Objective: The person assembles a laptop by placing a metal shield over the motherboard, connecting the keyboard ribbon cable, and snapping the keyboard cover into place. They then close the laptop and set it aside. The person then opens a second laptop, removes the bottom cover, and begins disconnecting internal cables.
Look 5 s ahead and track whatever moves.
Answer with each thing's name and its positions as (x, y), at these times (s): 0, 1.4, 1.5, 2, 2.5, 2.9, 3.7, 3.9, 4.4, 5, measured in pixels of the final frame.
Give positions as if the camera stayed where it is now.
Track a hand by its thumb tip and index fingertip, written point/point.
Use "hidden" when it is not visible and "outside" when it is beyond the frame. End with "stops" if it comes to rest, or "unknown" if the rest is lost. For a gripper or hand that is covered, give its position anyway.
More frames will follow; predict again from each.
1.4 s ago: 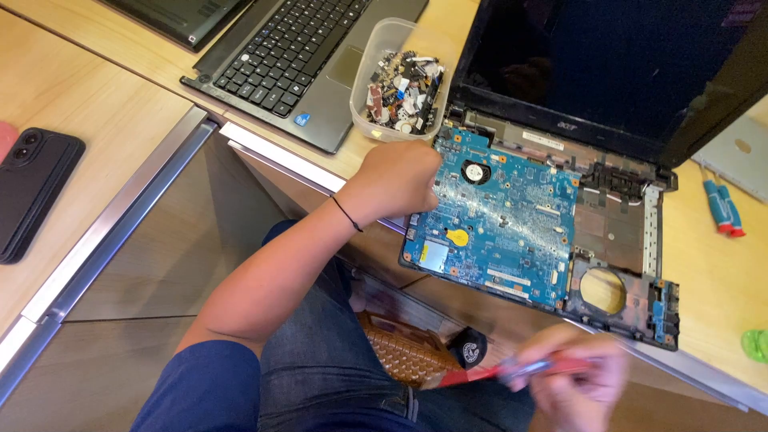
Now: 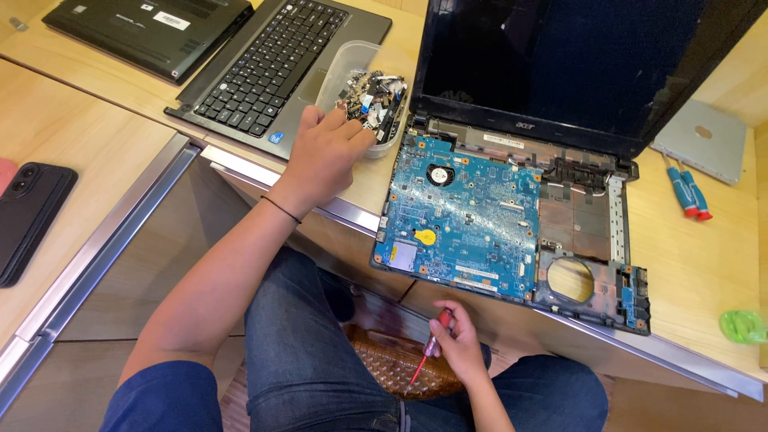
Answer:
red screwdriver: (433, 342) (711, 247) (696, 240) (677, 205) (655, 202) stops
silver metal optical drive: (703, 139) (703, 139) (703, 139) (703, 139) (703, 139) (717, 117) (611, 183) (595, 196) (591, 201) (595, 204)
right hand: (431, 323)/(432, 306) (713, 265)/(712, 265) (708, 264)/(694, 255) (679, 233)/(670, 209) (677, 144)/(718, 135) (663, 129)/(729, 112) (559, 205)/(608, 172) (576, 211)/(620, 176) (602, 203)/(651, 175) (632, 206)/(643, 183)

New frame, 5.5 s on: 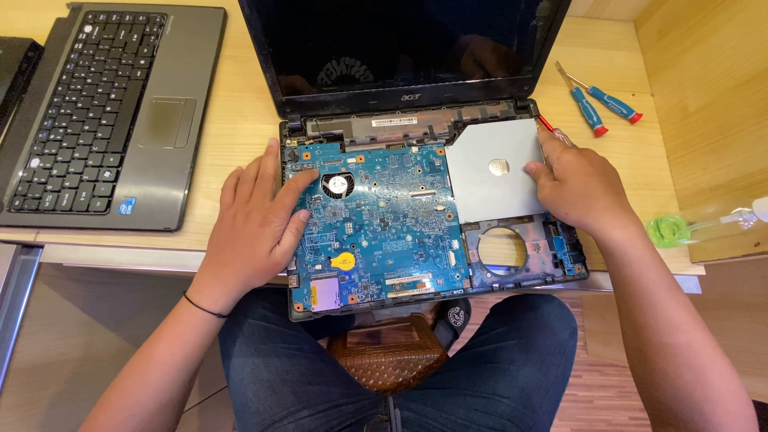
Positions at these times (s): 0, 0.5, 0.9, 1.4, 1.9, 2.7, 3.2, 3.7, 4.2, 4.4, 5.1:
silver metal optical drive: (497, 169) (495, 167) (498, 171) (497, 171) (499, 170) (495, 177) (500, 195) stops
grey laptop keyboard cover: (114, 116) (114, 116) (114, 116) (114, 116) (114, 116) (114, 116) (114, 116) (99, 116) (16, 32) outside outside
left hand: (305, 213)/(314, 176) (312, 216)/(320, 171) (301, 207)/(296, 159) (295, 196)/(280, 154) (305, 205)/(283, 154) (304, 202)/(281, 157) (196, 170)/(155, 133) (159, 185)/(154, 114) outside outside outside
right hand: (533, 167)/(539, 125) (533, 163)/(540, 130) (535, 169)/(543, 139) (550, 165)/(546, 167) (542, 168)/(550, 173) (544, 180)/(549, 174) (563, 174)/(559, 169) stops

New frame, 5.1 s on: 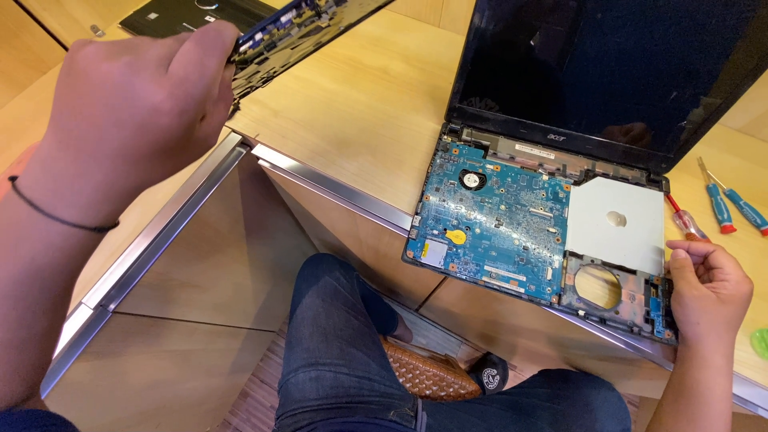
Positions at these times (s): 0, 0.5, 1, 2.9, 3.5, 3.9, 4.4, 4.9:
grey laptop keyboard cover: (294, 36) (535, 108) (679, 246) (624, 163) (619, 236) (620, 228) stops
left hand: (202, 55)/(202, 67) (281, 135)/(303, 154) (582, 226)/(552, 245) (448, 172)/(449, 171) (448, 180)/(450, 187) (451, 178)/(448, 192) (470, 181)/(459, 194) (474, 175)/(477, 187)
right hand: (678, 250)/(672, 244) (701, 250)/(700, 239) (760, 267)/outside outside/(746, 218) (765, 353)/(752, 357) (753, 302)/(744, 270) (737, 286)/(736, 284) (737, 283)/(740, 282)

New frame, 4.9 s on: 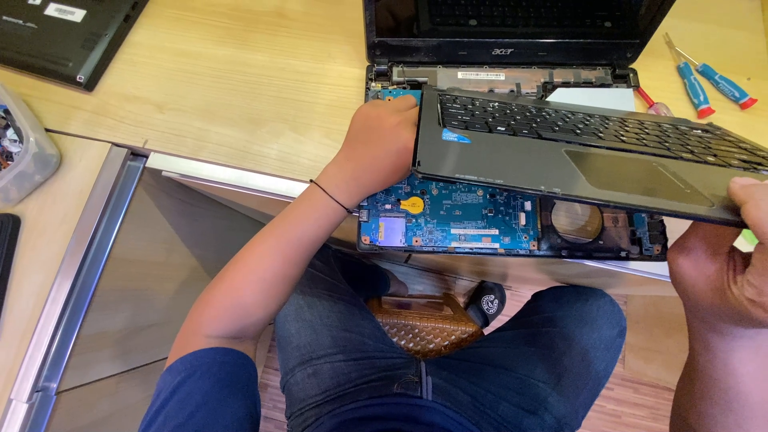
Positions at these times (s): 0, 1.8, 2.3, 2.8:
left hand: (414, 125)/(420, 139) (431, 120)/(432, 106) (420, 106)/(420, 87) (398, 98)/(401, 105)

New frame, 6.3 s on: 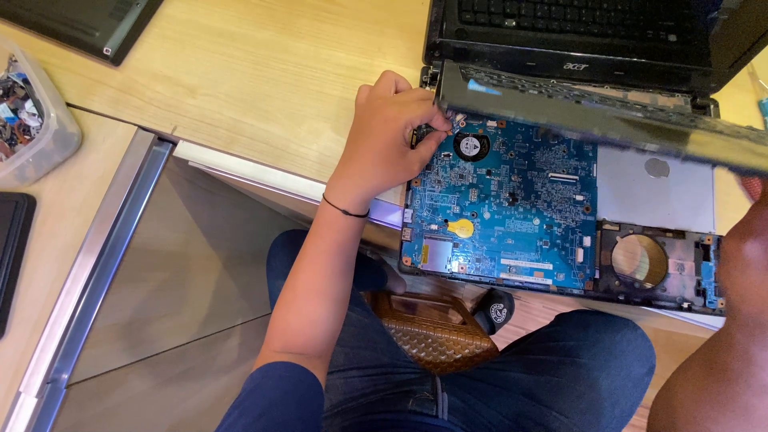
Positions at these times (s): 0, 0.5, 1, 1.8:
left hand: (446, 131)/(446, 134) (465, 111)/(446, 109) (463, 113)/(458, 96) (448, 116)/(455, 118)

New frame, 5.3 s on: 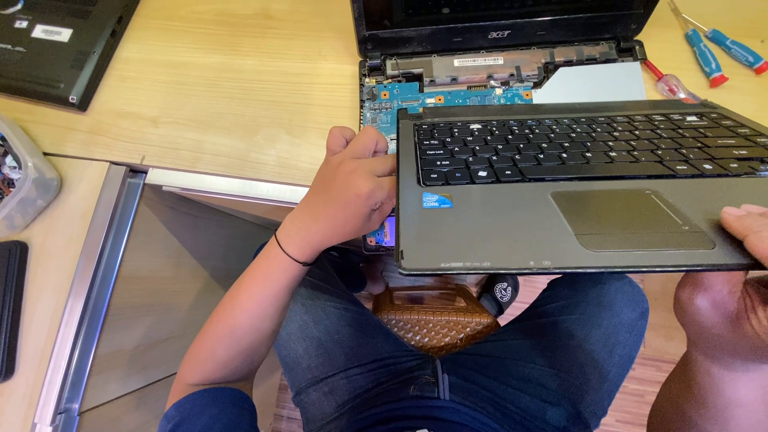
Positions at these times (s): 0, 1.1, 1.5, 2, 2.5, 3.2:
grey laptop keyboard cover: (588, 180) (587, 180) (593, 165) (603, 134) (591, 127) (615, 149)
left hand: (391, 170)/(373, 200) (382, 190)/(387, 202) (399, 187)/(396, 188) (398, 170)/(394, 161) (409, 152)/(411, 142) (421, 128)/(421, 139)
right hand: (733, 239)/(723, 221) (734, 222)/(717, 219) (750, 203)/(736, 196) outside/(765, 139) (751, 159)/(734, 151) (754, 206)/(756, 196)

